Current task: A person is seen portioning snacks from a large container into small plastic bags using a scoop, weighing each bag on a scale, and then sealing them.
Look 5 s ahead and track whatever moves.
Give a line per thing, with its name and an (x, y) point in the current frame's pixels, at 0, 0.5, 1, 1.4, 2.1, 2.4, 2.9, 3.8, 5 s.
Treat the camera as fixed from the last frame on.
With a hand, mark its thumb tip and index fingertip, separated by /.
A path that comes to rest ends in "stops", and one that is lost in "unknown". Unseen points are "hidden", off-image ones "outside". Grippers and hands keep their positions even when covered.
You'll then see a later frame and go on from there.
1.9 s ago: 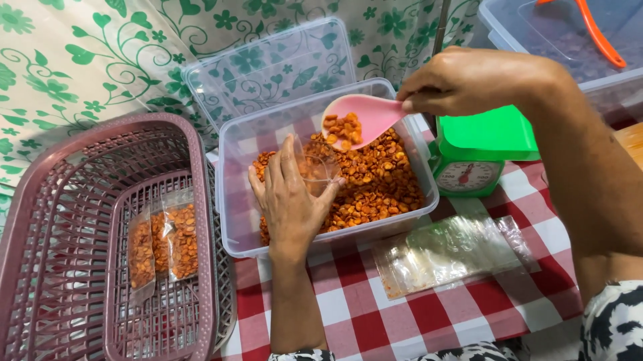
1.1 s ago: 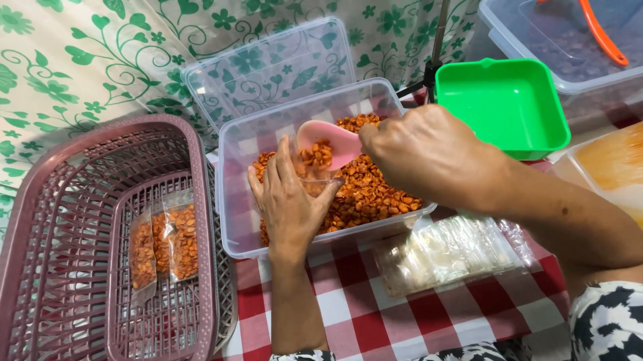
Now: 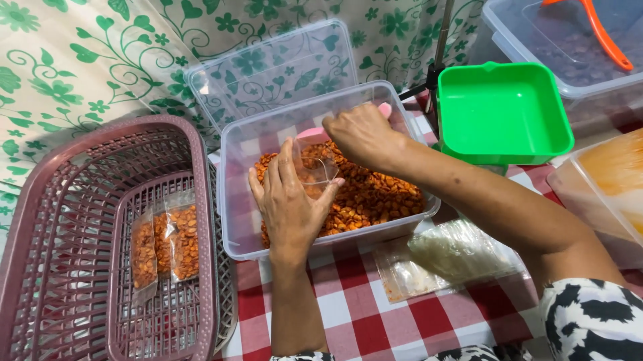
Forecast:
pink plastic scoop: (323, 131) (319, 139) (321, 137) (322, 151) stops
right hand: (339, 123)/(345, 134) (340, 136)/(338, 138) (339, 131)/(343, 136) (339, 148)/(342, 148) (346, 151)/(341, 147) stops

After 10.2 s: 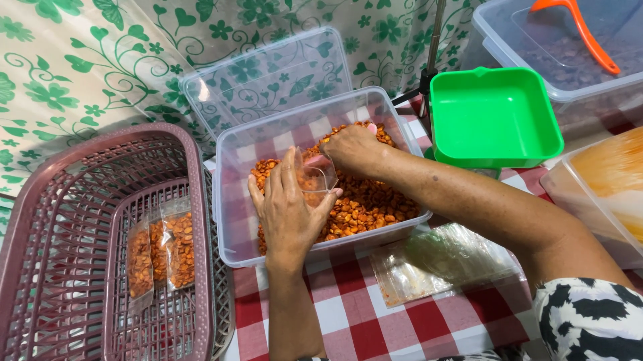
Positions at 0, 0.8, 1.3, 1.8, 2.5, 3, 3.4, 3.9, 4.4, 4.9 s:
pink plastic scoop: (320, 159) (320, 159) (320, 160) (320, 159) (320, 160) (321, 159) (322, 160) (330, 163) (342, 166) (356, 165)
right hand: (336, 156)/(335, 156) (334, 155)/(332, 154) (335, 157)/(332, 154) (335, 157)/(334, 155) (336, 152)/(338, 157) (334, 156)/(339, 157) (338, 153)/(342, 156) (349, 153)/(351, 158) (356, 163)/(360, 157) (366, 161)/(372, 157)

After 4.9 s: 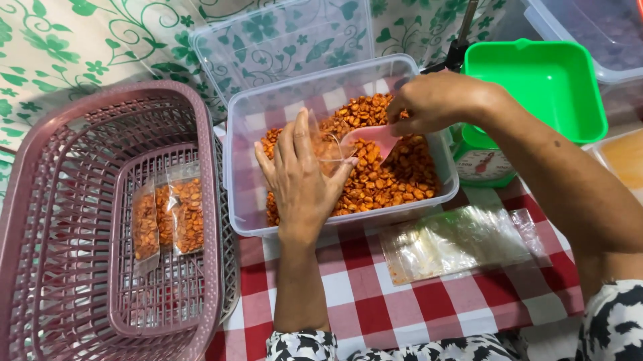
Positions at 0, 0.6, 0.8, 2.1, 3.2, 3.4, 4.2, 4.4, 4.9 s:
pink plastic scoop: (378, 137) (387, 107) (363, 114) (382, 144) (397, 102) (388, 101) (357, 130) (356, 124) (352, 120)
right hand: (390, 133)/(394, 130) (417, 106)/(442, 107) (396, 110)/(401, 110) (397, 137)/(413, 133) (431, 95)/(448, 104) (421, 90)/(432, 103) (393, 125)/(398, 153) (404, 125)/(403, 135) (375, 112)/(375, 116)

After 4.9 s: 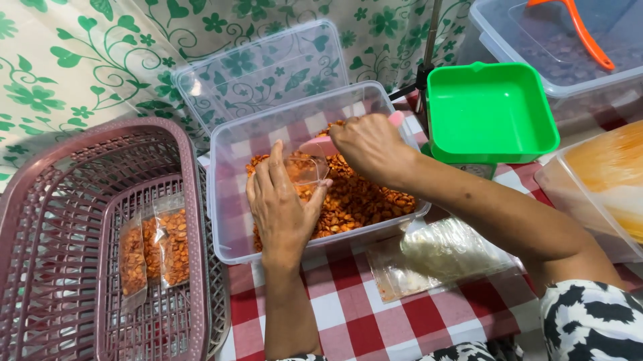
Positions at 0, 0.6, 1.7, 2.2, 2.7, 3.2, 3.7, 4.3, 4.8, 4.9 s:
pink plastic scoop: (328, 144) (335, 159) (341, 164) stops
right hand: (348, 136)/(349, 140) (353, 148)/(354, 155) (356, 148)/(357, 158) (354, 148)/(355, 156) stops

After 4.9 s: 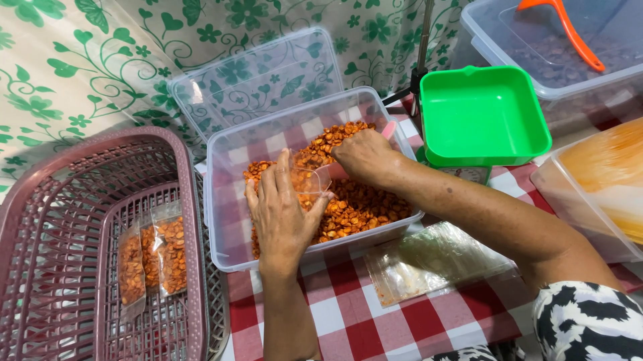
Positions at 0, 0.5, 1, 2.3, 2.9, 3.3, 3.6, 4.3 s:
pink plastic scoop: (337, 170) (337, 171) (350, 173) (364, 165) (360, 141) (336, 147) (318, 151) (324, 127)
left hand: (330, 196)/(285, 150) (330, 196)/(286, 150) (330, 196)/(285, 150) (331, 197)/(286, 149) (330, 195)/(285, 148) (325, 197)/(283, 149) (323, 193)/(276, 150) (320, 188)/(268, 150)
right hand: (348, 153)/(348, 160) (349, 152)/(350, 161) (361, 163)/(372, 163) (373, 154)/(393, 157) (379, 130)/(397, 137) (354, 136)/(372, 144) (349, 145)/(359, 154) (354, 127)/(363, 128)

